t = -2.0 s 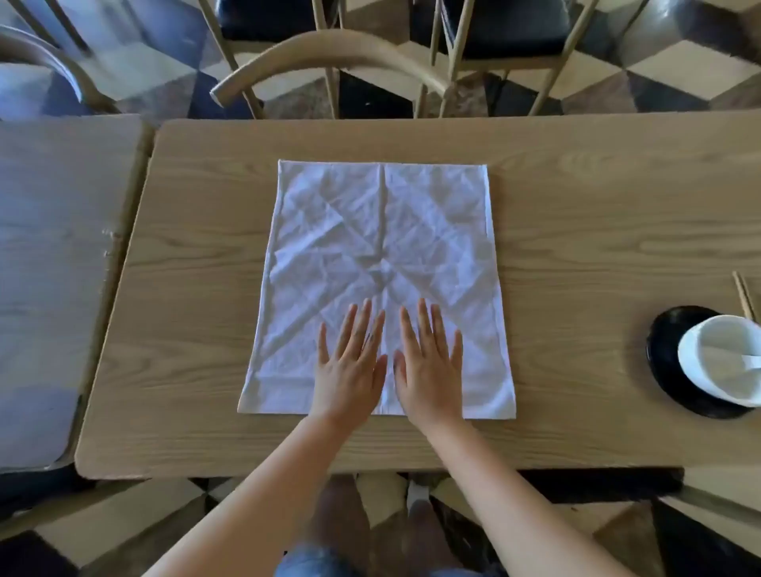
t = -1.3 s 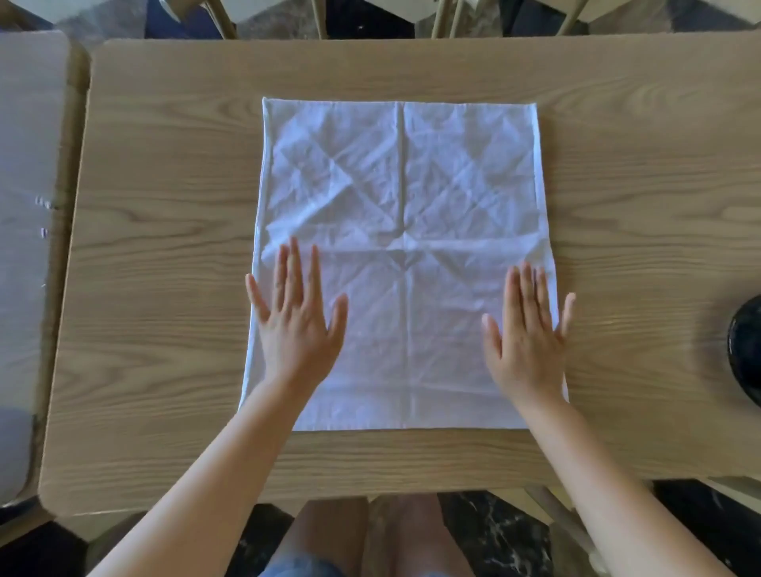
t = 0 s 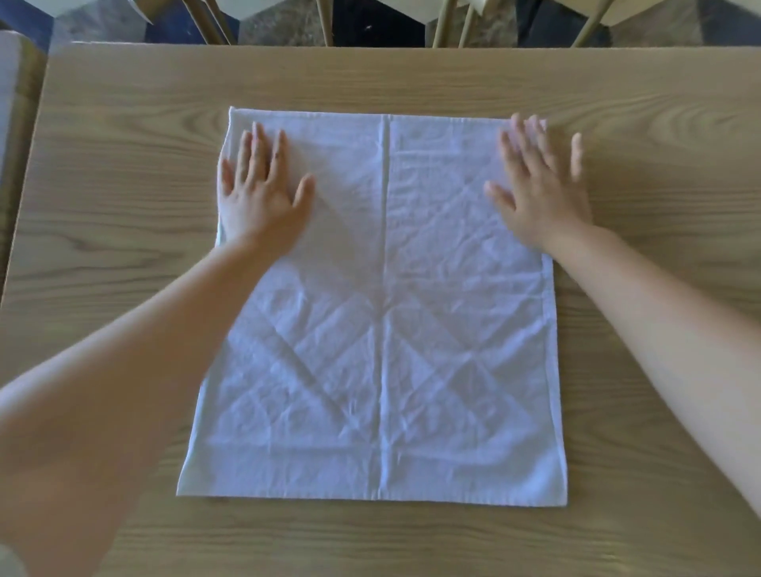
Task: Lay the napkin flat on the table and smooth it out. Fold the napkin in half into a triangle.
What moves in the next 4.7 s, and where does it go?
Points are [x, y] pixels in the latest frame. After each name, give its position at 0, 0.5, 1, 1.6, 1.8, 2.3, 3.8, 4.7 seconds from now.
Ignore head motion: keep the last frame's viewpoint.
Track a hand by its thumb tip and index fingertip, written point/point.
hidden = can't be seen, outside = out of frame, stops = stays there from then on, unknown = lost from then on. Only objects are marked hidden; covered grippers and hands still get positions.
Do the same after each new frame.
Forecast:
white cloth napkin: [383, 303] [383, 303] [381, 304] [356, 266] [337, 259] [331, 257] [325, 236] [336, 250]
left hand: [306, 175]/[277, 128] [504, 447]/[499, 387] [506, 513]/[490, 432] [287, 335]/[291, 336] [238, 276]/[241, 284] [226, 252]/[221, 259] [293, 303]/[276, 242] [284, 196]/[254, 143]
right hand: [490, 179]/[503, 128] [545, 505]/[511, 430] [562, 451]/[540, 455] [356, 226]/[360, 228] [291, 161]/[299, 166] [272, 147]/[278, 151] [325, 267]/[341, 209] [485, 184]/[513, 137]

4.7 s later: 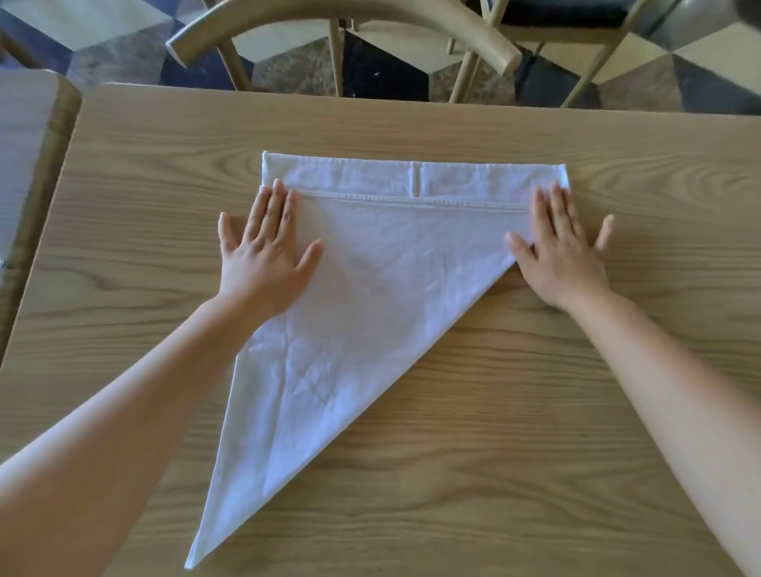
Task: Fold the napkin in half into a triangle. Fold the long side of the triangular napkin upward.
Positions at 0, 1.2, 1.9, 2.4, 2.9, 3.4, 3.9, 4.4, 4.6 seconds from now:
white cloth napkin: [363, 292] [359, 293] [350, 269] [361, 294] [371, 295] [393, 341] [402, 438] [403, 463] [403, 487]
left hand: [315, 237]/[288, 185] [307, 195]/[321, 196] [425, 227]/[420, 188] [337, 212]/[297, 165] [362, 192]/[301, 154] [413, 252]/[375, 191] [446, 339]/[446, 278] [423, 356]/[405, 299] [415, 352]/[397, 292]
right hand: [513, 232]/[539, 188] [548, 193]/[522, 184] [433, 217]/[433, 181] [527, 199]/[537, 159] [550, 210]/[543, 199] [601, 353]/[612, 355] [655, 553]/[687, 568] outside [626, 517]/[599, 502]

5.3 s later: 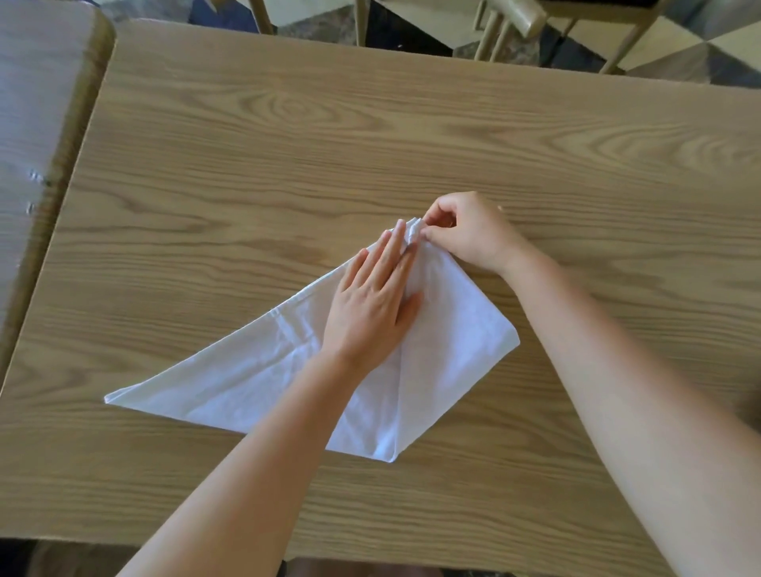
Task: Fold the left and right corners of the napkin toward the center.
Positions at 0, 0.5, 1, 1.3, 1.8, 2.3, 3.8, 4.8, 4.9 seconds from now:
white cloth napkin: [375, 369] [373, 377] [354, 345] [352, 346] [345, 346] [349, 353] [378, 362] [391, 338] [394, 336]
left hand: [412, 288]/[407, 237] [415, 293]/[411, 246] [421, 451]/[438, 398] [415, 434]/[438, 396] [397, 502]/[407, 431] [219, 402]/[181, 348] [281, 331]/[301, 305] [367, 330]/[339, 281] [375, 302]/[362, 256]
right hand: [416, 228]/[419, 231] [413, 215]/[422, 168] [414, 217]/[424, 166] [426, 351]/[418, 303] [428, 296]/[424, 245] [376, 344]/[380, 286] [398, 263]/[397, 268] [385, 258]/[392, 207] [386, 256]/[391, 205]

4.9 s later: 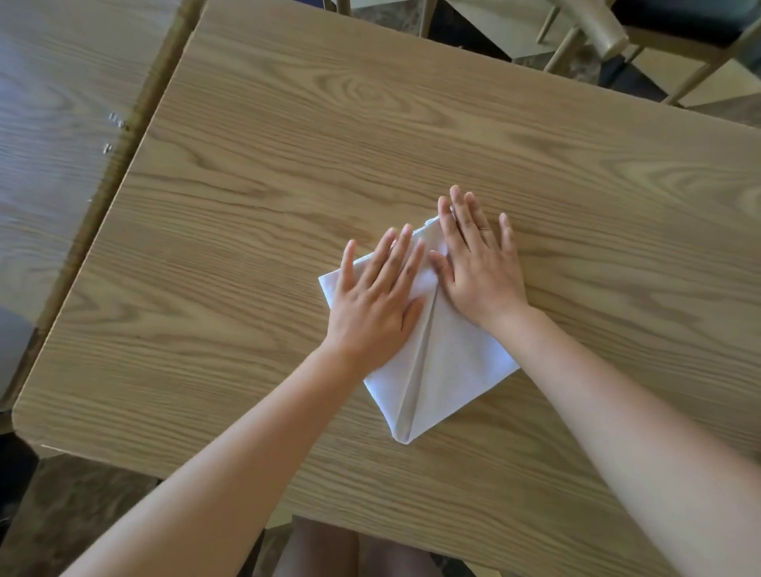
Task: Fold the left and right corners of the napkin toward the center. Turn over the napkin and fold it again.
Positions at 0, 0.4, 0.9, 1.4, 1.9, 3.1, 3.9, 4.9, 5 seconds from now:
white cloth napkin: [428, 327] [424, 315] [421, 321] [428, 322] [426, 318] [483, 317] [468, 352] [471, 363] [469, 363]
left hand: [416, 292]/[410, 246] [418, 418]/[435, 356] [406, 295]/[397, 240] [387, 271]/[375, 243] [371, 265]/[374, 261] [393, 372]/[429, 323] [450, 453]/[471, 357] [409, 382]/[417, 396] [407, 391]/[419, 403]
right hand: [434, 250]/[446, 202] [441, 248]/[446, 199] [441, 247]/[447, 199] [480, 250]/[513, 205] [486, 286]/[501, 272] [534, 410]/[534, 344] [463, 403]/[482, 339] [519, 406]/[503, 416] [512, 408]/[501, 420]

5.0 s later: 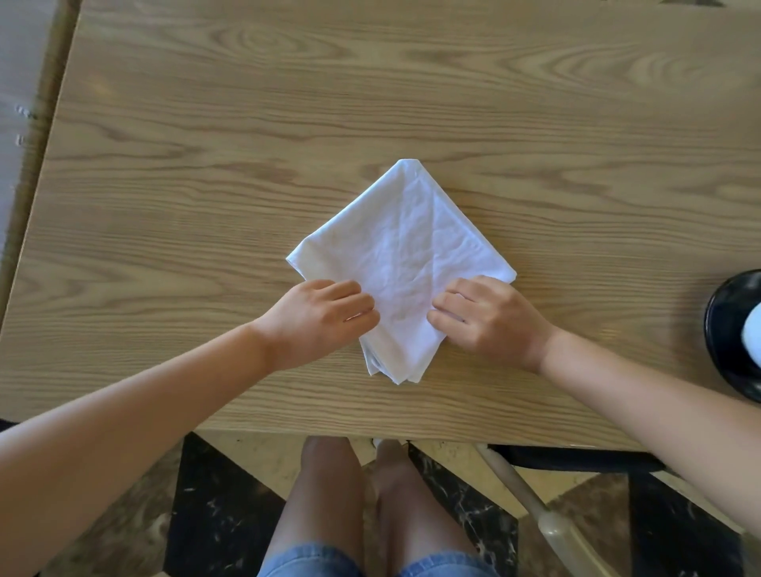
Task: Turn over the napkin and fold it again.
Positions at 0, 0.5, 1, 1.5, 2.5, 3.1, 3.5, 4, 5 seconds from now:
white cloth napkin: [402, 267] [400, 271] [403, 242] [400, 247] [400, 243] [398, 243] [405, 247] [413, 239] [375, 247]
left hand: [351, 304]/[365, 313] [353, 321]/[361, 312] [368, 210]/[366, 216] [371, 214]/[365, 214] [390, 242]/[395, 204] [359, 258]/[365, 207] [410, 178]/[416, 215] [389, 163]/[405, 214] [385, 202]/[382, 204]
right hand: [447, 298]/[441, 312] [448, 315]/[444, 312] [460, 237]/[458, 232] [456, 231]/[462, 228] [407, 246]/[414, 204] [447, 268]/[445, 220] [467, 280]/[499, 267] [495, 253]/[509, 263] [330, 282]/[325, 275]

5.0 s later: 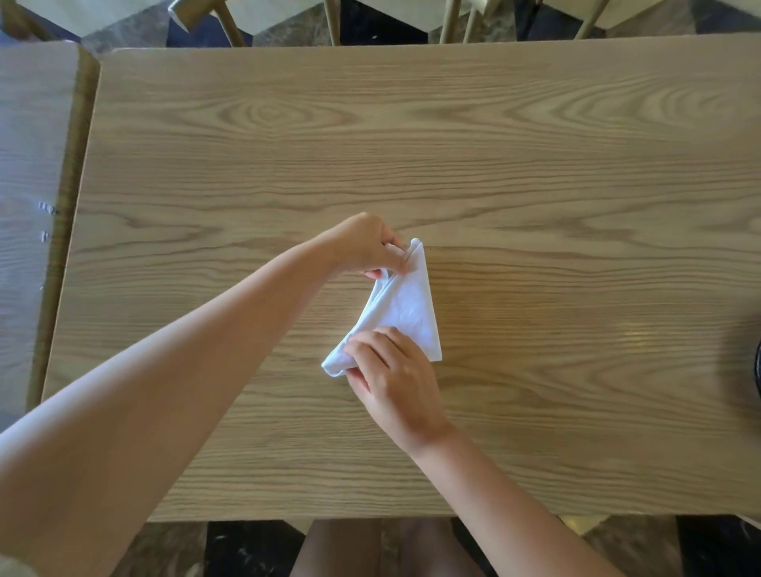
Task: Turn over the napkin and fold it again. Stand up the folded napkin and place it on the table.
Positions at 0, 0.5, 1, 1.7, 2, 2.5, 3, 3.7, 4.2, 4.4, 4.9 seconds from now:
white cloth napkin: [398, 315] [393, 324] [395, 325] [405, 332] [407, 336] [412, 347] [406, 347] [422, 340] [435, 353] [458, 351] [646, 475]
left hand: [404, 269]/[401, 267] [383, 264]/[390, 261] [401, 261]/[399, 265] [345, 320]/[341, 343] [358, 323]/[352, 283] [388, 336]/[378, 296] [381, 364]/[379, 324] [402, 321]/[407, 309] [436, 330]/[431, 319] [458, 325]/[456, 311] [605, 416]/[614, 402]
right hand: [356, 357]/[350, 349] [425, 258]/[399, 240] [417, 257]/[414, 257] [415, 252]/[434, 267] [417, 259]/[396, 222] [392, 293]/[386, 253] [409, 342]/[393, 286] [431, 371]/[465, 328] [471, 345]/[488, 342] [506, 345]/[522, 328] outside

